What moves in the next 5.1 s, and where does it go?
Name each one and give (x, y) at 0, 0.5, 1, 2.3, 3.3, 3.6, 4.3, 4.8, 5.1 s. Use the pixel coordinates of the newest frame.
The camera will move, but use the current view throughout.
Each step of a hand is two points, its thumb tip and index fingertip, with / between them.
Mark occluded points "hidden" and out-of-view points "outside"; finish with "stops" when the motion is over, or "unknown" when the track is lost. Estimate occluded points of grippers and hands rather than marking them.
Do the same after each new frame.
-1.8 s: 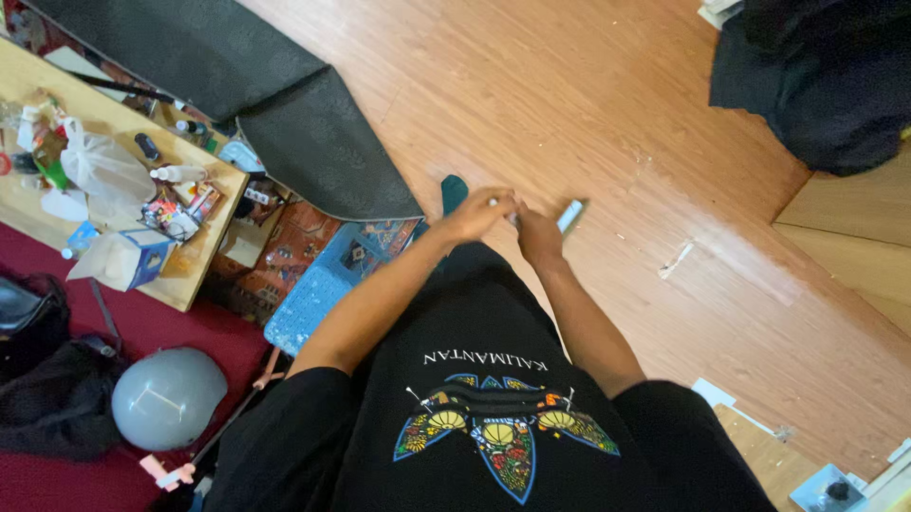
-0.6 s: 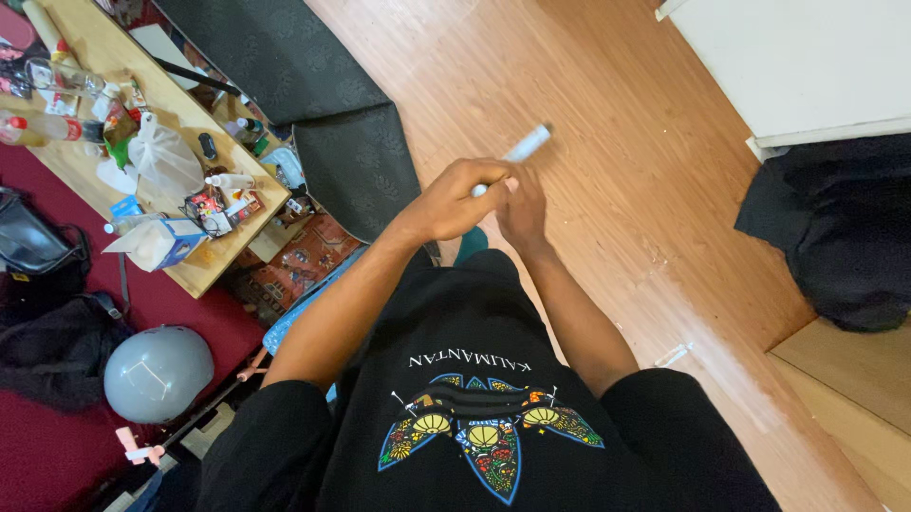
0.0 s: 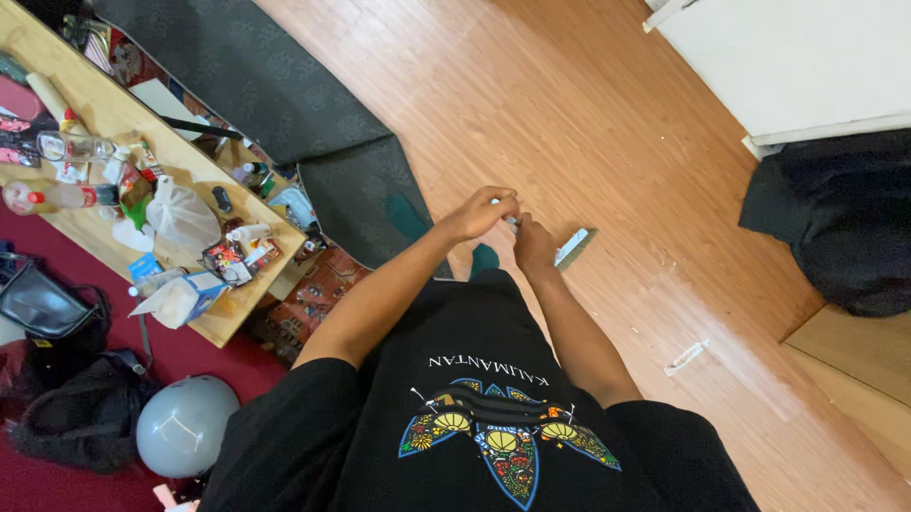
light blue broom with metal handle: (565, 252) (436, 106) (328, 21) (457, 83) outside outside outside outside outside
left hand: (514, 202)/(509, 218) (426, 117)/(420, 128) (365, 97)/(352, 106) (385, 25)/(385, 45) outside outside outside outside outside
right hand: (519, 229)/(521, 222) (420, 145)/(425, 135) (357, 91)/(352, 80) (423, 95)/(426, 84) outside outside outside outside outside

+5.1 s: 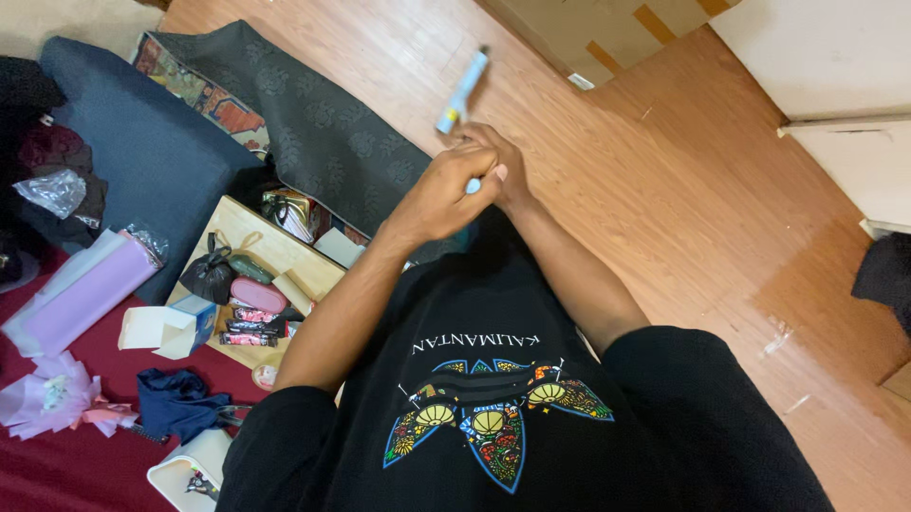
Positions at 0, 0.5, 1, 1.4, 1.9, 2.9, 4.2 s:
light blue broom with metal handle: (461, 100) (560, 96) outside outside outside outside (484, 129)
left hand: (499, 173)/(476, 183) (469, 107)/(474, 132) (367, 30)/(382, 57) outside/(299, 14) outside outside (409, 68)/(404, 93)
right hand: (465, 153)/(463, 133) (500, 135)/(493, 122) (435, 62)/(416, 55) (376, 28)/(357, 13) (377, 24)/(350, 13) (387, 38)/(370, 26) (440, 136)/(437, 122)

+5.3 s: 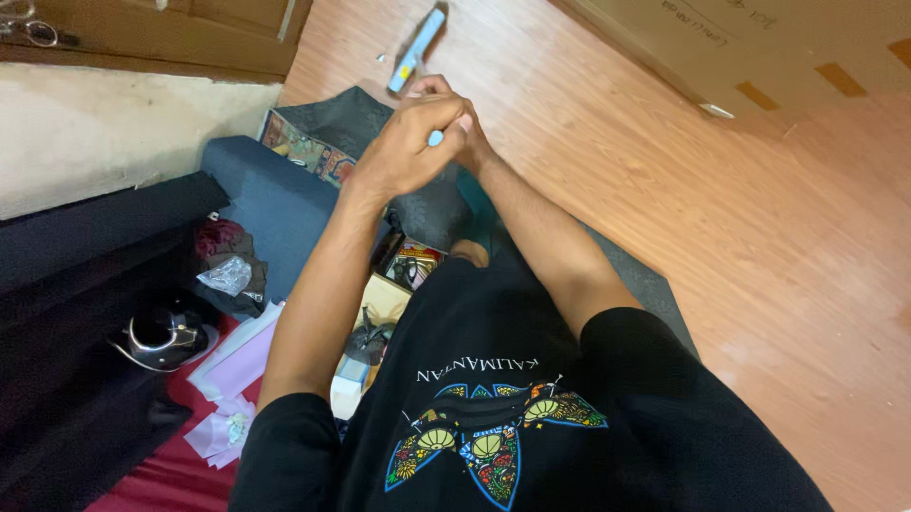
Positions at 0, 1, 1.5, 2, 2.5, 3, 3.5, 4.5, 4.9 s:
light blue broom with metal handle: (416, 57) (346, 34) outside outside (649, 82) (661, 76) (790, 201) (745, 255) (772, 247)
left hand: (466, 122)/(444, 129) (394, 126)/(381, 135) (425, 93)/(401, 108) (503, 101)/(478, 102) (609, 176)/(582, 165) (633, 163)/(616, 160) (733, 176)/(697, 194) (798, 293)/(766, 295) (799, 284)/(776, 285)
right hand: (419, 122)/(412, 106) (379, 106)/(374, 94) (400, 81)/(393, 59) (468, 58)/(468, 59) (575, 131)/(583, 116) (577, 110)/(580, 102) (671, 179)/(677, 163) (654, 229)/(662, 224) (692, 228)/(710, 208)

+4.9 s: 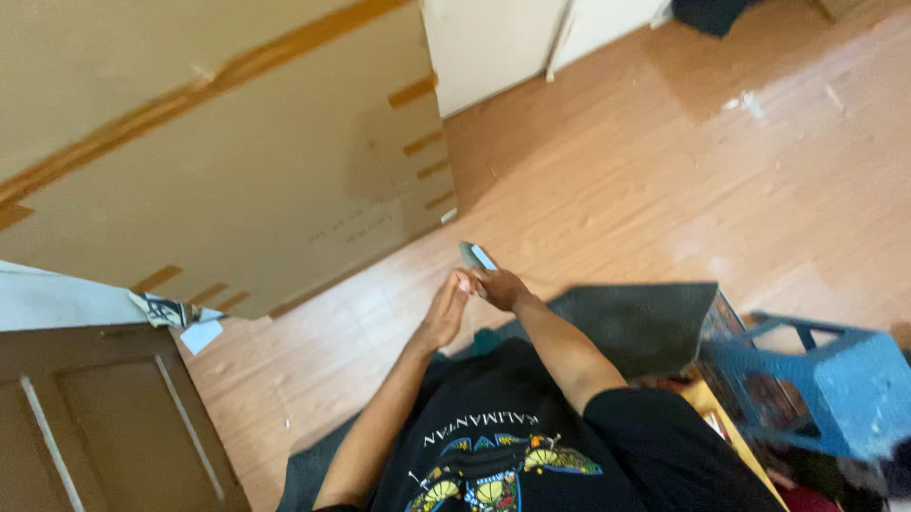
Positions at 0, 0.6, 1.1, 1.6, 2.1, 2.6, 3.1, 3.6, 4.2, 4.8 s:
light blue broom with metal handle: (484, 262) (449, 322) (541, 296) (594, 263) (487, 301) (583, 251) (725, 218) (658, 231) (592, 250) (729, 215)
left hand: (465, 283)/(474, 290) (439, 276)/(444, 291) (558, 255)/(558, 272) (609, 232)/(602, 250) (601, 244)/(588, 265) (660, 225)/(648, 244) (688, 225)/(688, 245) (717, 237)/(703, 260) (684, 228)/(670, 246) (765, 179)/(756, 201)
right hand: (477, 289)/(468, 273) (444, 298)/(443, 281) (526, 279)/(527, 275) (569, 255)/(565, 249) (524, 288)/(520, 275) (596, 254)/(591, 249) (666, 249)/(661, 239) (635, 271)/(628, 259) (606, 269)/(603, 263) (700, 213)/(693, 208)

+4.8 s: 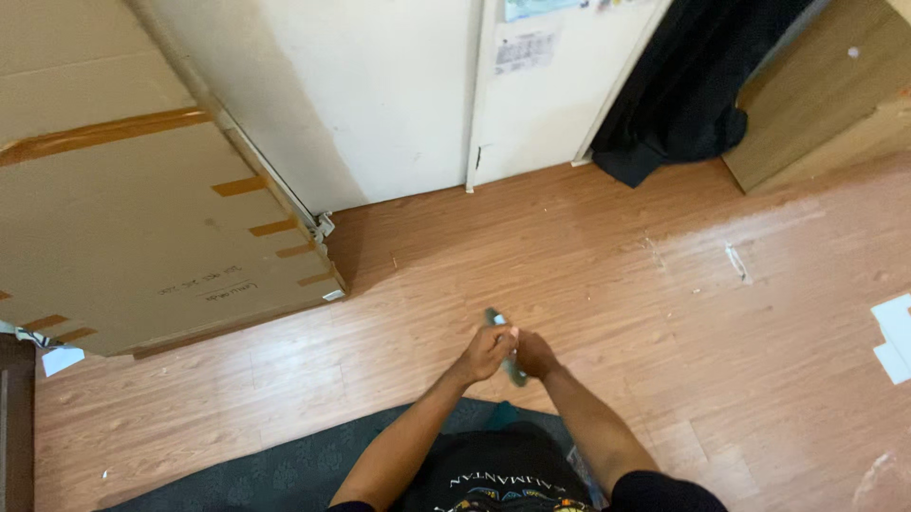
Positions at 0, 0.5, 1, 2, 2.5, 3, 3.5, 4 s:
light blue broom with metal handle: (511, 356) (554, 327) (414, 334) (632, 303) (556, 322) (586, 328) (715, 314) (738, 333)
left hand: (516, 330)/(513, 348) (506, 328)/(509, 345) (502, 319)/(485, 335) (643, 314)/(639, 332) (648, 302)/(626, 321) (665, 324)/(644, 343) (745, 317)/(735, 336) (792, 300)/(775, 320)
right hand: (505, 345)/(504, 339) (509, 345)/(506, 334) (448, 343)/(452, 327) (611, 331)/(607, 323) (568, 329)/(566, 326) (594, 345)/(593, 338) (691, 339)/(688, 331) (696, 326)/(696, 317)

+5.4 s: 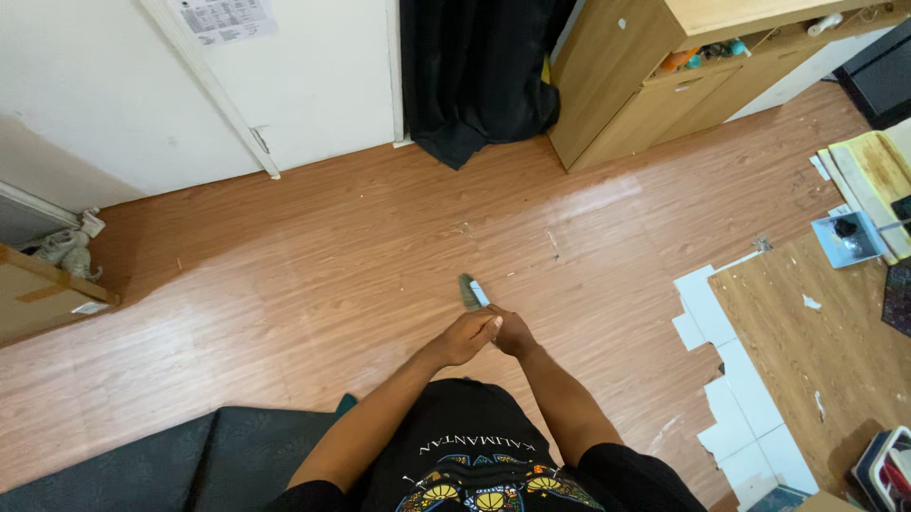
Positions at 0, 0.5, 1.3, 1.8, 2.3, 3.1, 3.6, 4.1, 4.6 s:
light blue broom with metal handle: (481, 297) (488, 301) (447, 295) (561, 266) (569, 252) (576, 259) (684, 219) (720, 227) (639, 179)
left hand: (498, 319)/(491, 334) (500, 275)/(492, 296) (523, 297)/(508, 308) (608, 282)/(591, 296) (597, 250)/(587, 269) (597, 284)/(582, 293) (696, 260)/(685, 268) (763, 232)/(743, 246) (724, 205)/(708, 214)
right hand: (483, 328)/(479, 315) (475, 304)/(474, 290) (474, 314)/(475, 312) (560, 296)/(557, 290) (550, 281)/(552, 270) (547, 296)/(547, 289) (640, 265)/(641, 260) (674, 263)/(673, 252) (641, 208)/(641, 210)

